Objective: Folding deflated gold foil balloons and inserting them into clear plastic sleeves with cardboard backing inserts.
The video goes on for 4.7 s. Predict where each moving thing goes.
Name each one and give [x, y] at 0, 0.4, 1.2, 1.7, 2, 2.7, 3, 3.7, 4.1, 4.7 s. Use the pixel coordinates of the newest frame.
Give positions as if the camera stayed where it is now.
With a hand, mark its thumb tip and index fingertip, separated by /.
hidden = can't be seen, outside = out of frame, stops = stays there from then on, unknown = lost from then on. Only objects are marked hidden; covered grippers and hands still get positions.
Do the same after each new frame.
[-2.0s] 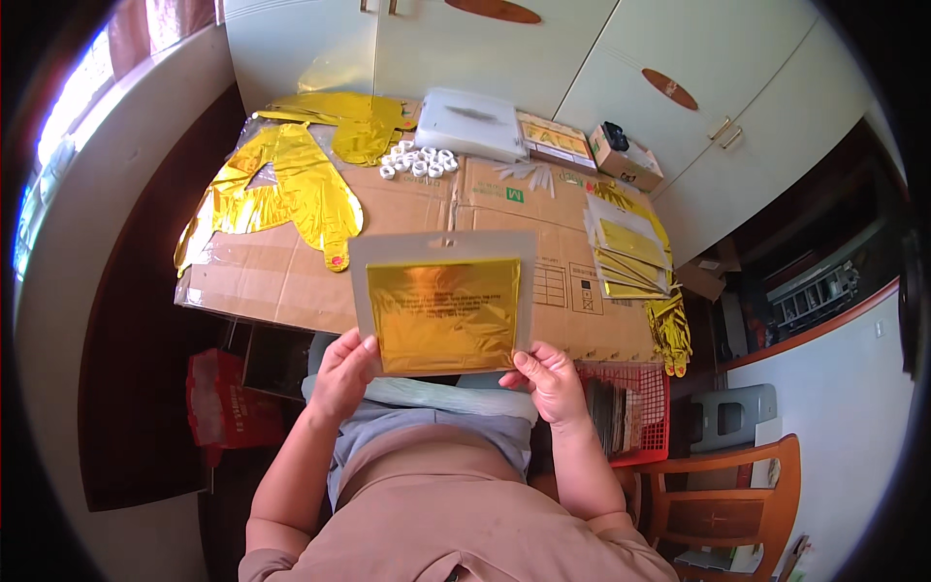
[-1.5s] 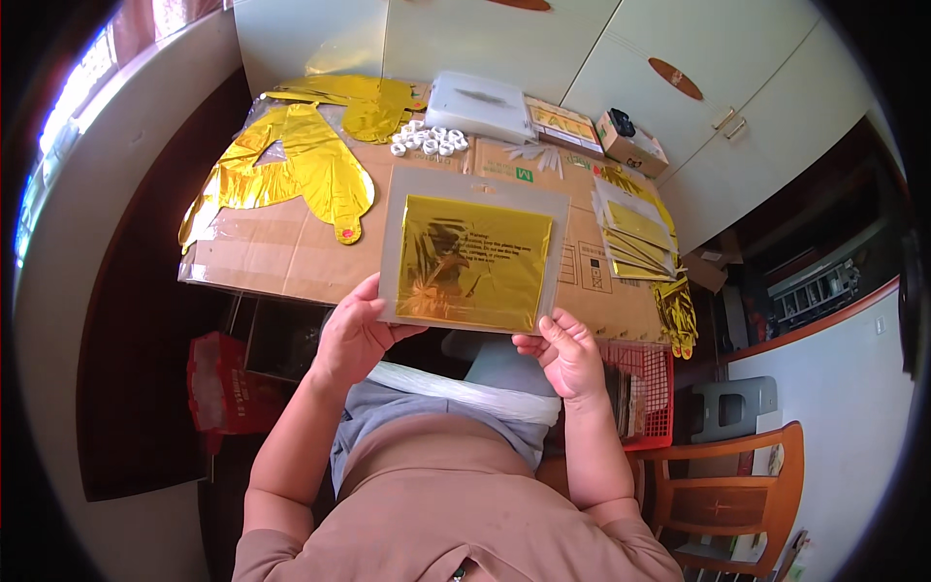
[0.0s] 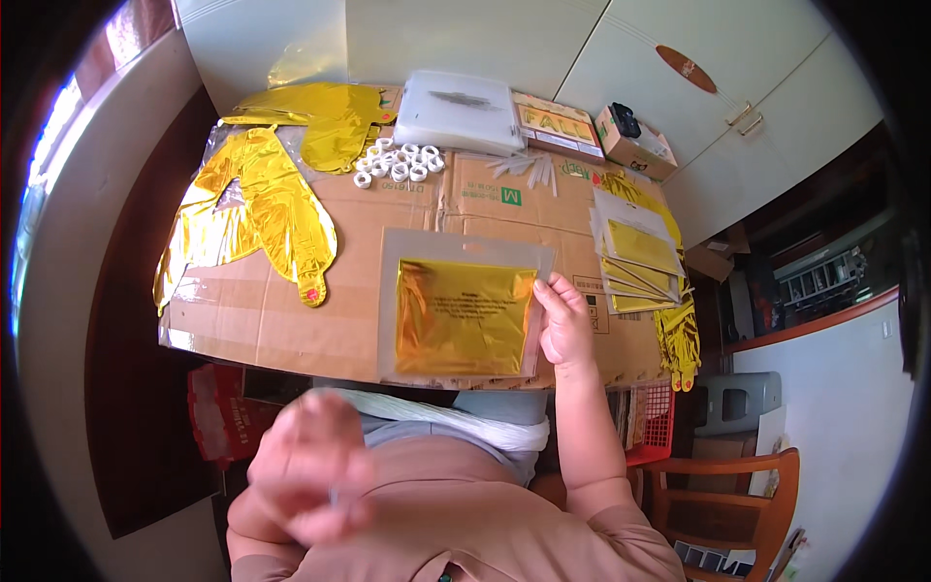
sleeve packed with large gold foil balloon: [463, 310] [475, 304] [785, 377] [638, 422] [637, 410] hidden hidden hidden hidden hidden
clear plastic sleeve with backing card: [637, 236] [637, 236] [637, 236] [637, 236] [637, 236] [637, 236] [637, 236] [629, 234] [618, 233] [482, 307]
folded gold foil balloon: [642, 246] [642, 246] [642, 246] [642, 246] [642, 246] [642, 246] [642, 246] [629, 244] [621, 247] [483, 333]
right hand: [537, 281]/[531, 274] [548, 287]/[545, 286] [762, 418]/[760, 416] [647, 443]/[659, 437] [658, 422]/[664, 420] [476, 316]/[471, 303] [394, 259]/[392, 244] [621, 260]/[643, 251] [605, 268]/[626, 258] [492, 366]/[487, 350]

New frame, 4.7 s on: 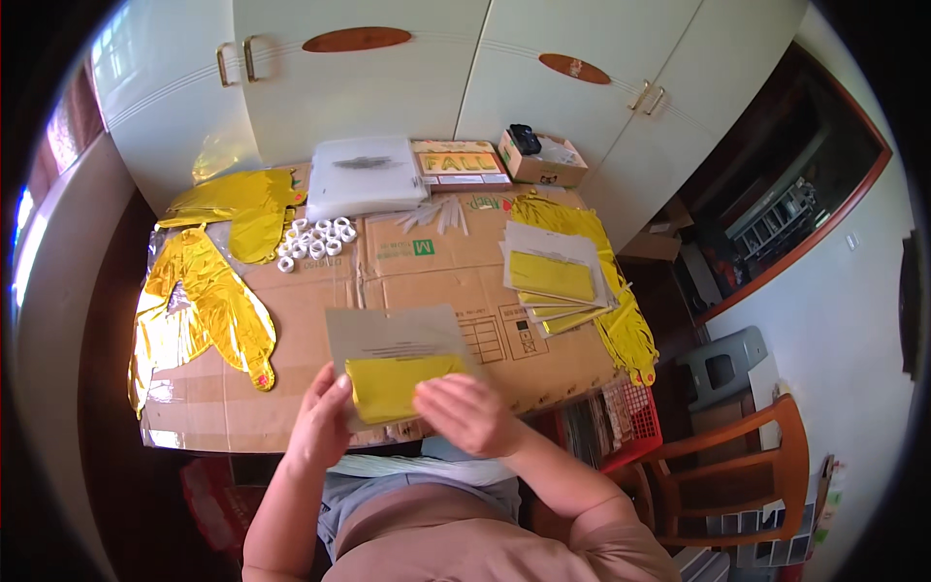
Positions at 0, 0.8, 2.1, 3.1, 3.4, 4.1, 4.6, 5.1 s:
clear plastic sleeve with backing card: [400, 364] [347, 366] [354, 383] stops
folded gold foil balloon: [406, 387] [362, 400] [364, 405] stops
left hand: [347, 377]/[358, 361] [316, 415]/[298, 376] [401, 457]/[410, 439] outside outside outside outside [291, 513]/[338, 548]
right hand: [433, 412]/[422, 400] [432, 392]/[437, 368] [439, 394]/[440, 381] [459, 371]/[461, 373] stops

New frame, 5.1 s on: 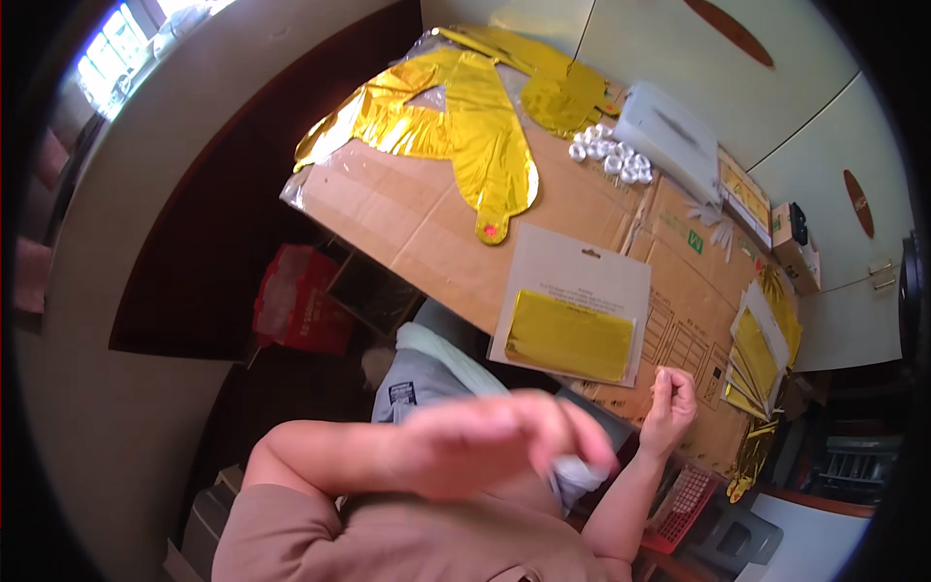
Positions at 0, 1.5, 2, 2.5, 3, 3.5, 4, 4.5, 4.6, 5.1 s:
clear plastic sleeve with backing card: [573, 307] [573, 307] [573, 307] [573, 307] [637, 288] [604, 306] [590, 325] [581, 339] stops
folded gold foil balloon: [570, 336] [570, 336] [570, 336] [570, 336] [621, 297] [594, 330] [579, 354] [569, 370] [568, 370] hidden
left hand: [507, 402]/[535, 480] [476, 307]/[485, 286] [449, 319]/[434, 289] [434, 357]/[428, 342] [534, 367]/[517, 359] [574, 334]/[589, 327] [593, 396]/[622, 377] [584, 414]/[609, 394] [583, 413]/[608, 396] unknown
right hand: [663, 373]/[660, 375] [666, 374]/[661, 374] [664, 379]/[662, 380] [643, 385]/[651, 374] [632, 384]/[645, 369] [636, 387]/[648, 364] [626, 415]/[643, 398] [612, 431]/[628, 416] stops

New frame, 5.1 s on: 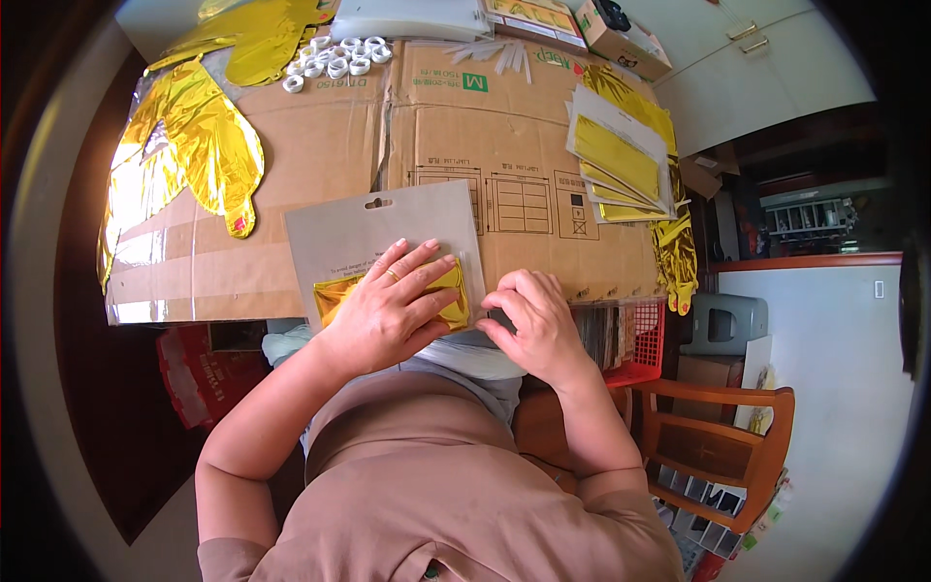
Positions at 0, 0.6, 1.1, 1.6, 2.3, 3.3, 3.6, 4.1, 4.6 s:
clear plastic sleeve with backing card: [386, 260] [386, 264] [386, 265] [387, 264] [388, 265] [391, 266] [394, 249] [402, 238] [400, 238]
folded gold foil balloon: hidden hidden hidden [393, 302] [394, 303] [400, 301] [400, 286] [408, 274] [405, 275]
right hand: [484, 325]/[493, 307] [485, 325]/[490, 305] [486, 320]/[495, 302] [486, 321]/[495, 313] [490, 304]/[496, 302] [478, 314]/[485, 296] [479, 285]/[487, 281] [493, 309]/[490, 309] [451, 290]/[456, 282]

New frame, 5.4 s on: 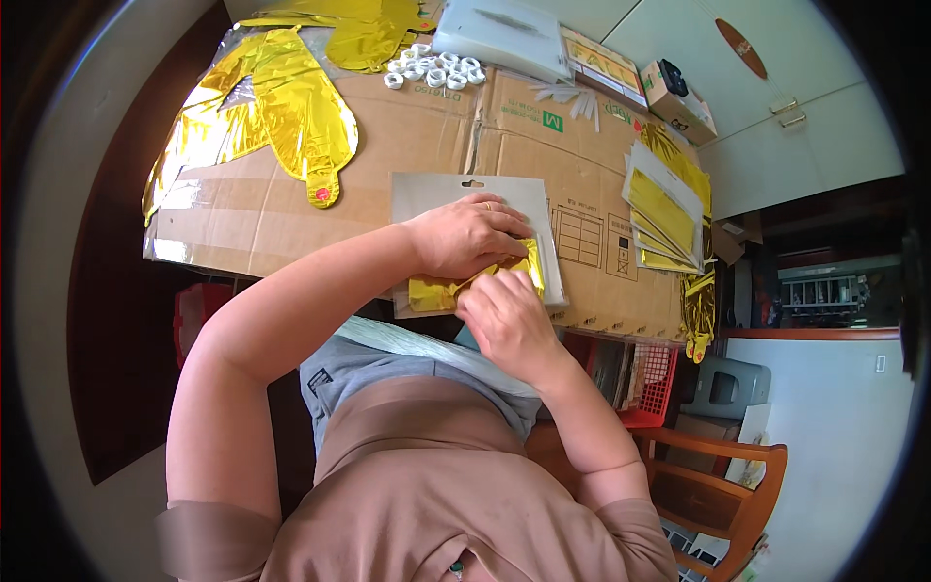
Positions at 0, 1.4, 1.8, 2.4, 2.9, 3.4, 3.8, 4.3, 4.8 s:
clear plastic sleeve with backing card: [474, 244] [470, 243] [461, 240] [464, 245] [458, 232] [460, 235] [455, 233] [444, 229] [448, 224]
folded gold foil balloon: [474, 278] [475, 268] [467, 265] [474, 266] [479, 306] [579, 208] stops
short white plastic straw: hidden hidden hidden hidden [520, 244] [520, 244] [521, 236] [504, 224] [515, 254]
left hand: [502, 264]/[522, 252] [480, 286]/[480, 260] [437, 309]/[435, 293] [433, 293]/[430, 288] [434, 280]/[426, 271] [429, 288]/[426, 280] stops
right hand: [465, 310]/[468, 303] [504, 333]/[505, 317] [495, 316]/[493, 294] [477, 302]/[472, 279] [508, 322]/[497, 304] [584, 226]/[585, 211] [512, 290]/[501, 271] [512, 264]/[504, 239] [508, 293]/[502, 281]

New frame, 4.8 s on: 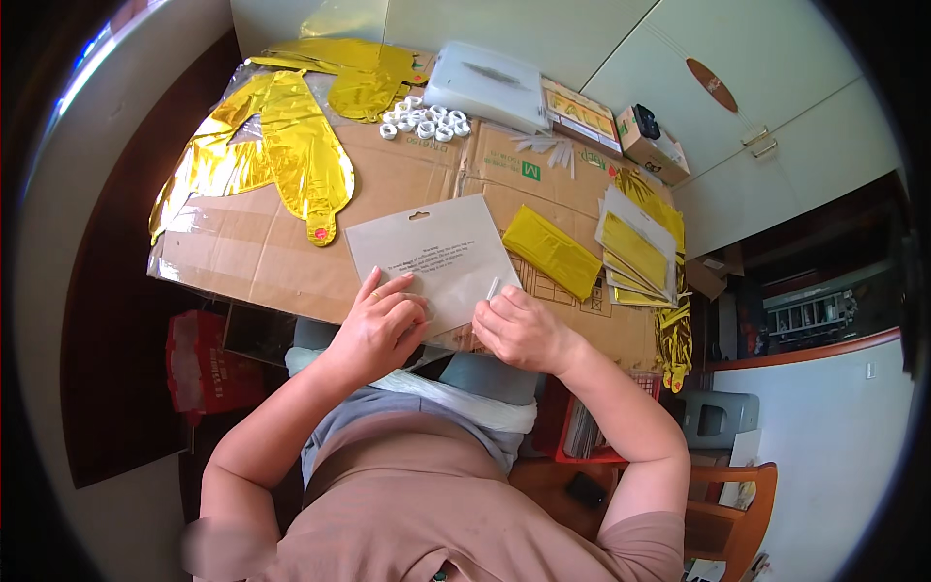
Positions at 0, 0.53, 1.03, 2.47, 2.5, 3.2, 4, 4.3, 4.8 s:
clear plastic sleeve with backing card: [433, 266] [436, 267] [437, 278] [275, 219] [274, 219] [274, 212] stops
folded gold foil balloon: [553, 252] [553, 252] [553, 252] [553, 252] [553, 252] [546, 244] [470, 271] [462, 270] [475, 271]
left hand: [420, 326]/[415, 320] [416, 329]/[414, 325] [415, 340]/[412, 336] [220, 260]/[217, 251] [221, 261]/[218, 252] [312, 290]/[321, 268] [441, 266]/[464, 262] [442, 271]/[454, 257] [437, 293]/[442, 269]
right hand: [488, 330]/[482, 319] [547, 207]/[548, 200] [528, 275]/[535, 270] [309, 426]/[289, 402] [312, 434]/[294, 413] [560, 275]/[560, 235] [493, 277]/[495, 253] [457, 339]/[474, 280] [522, 281]/[514, 269]

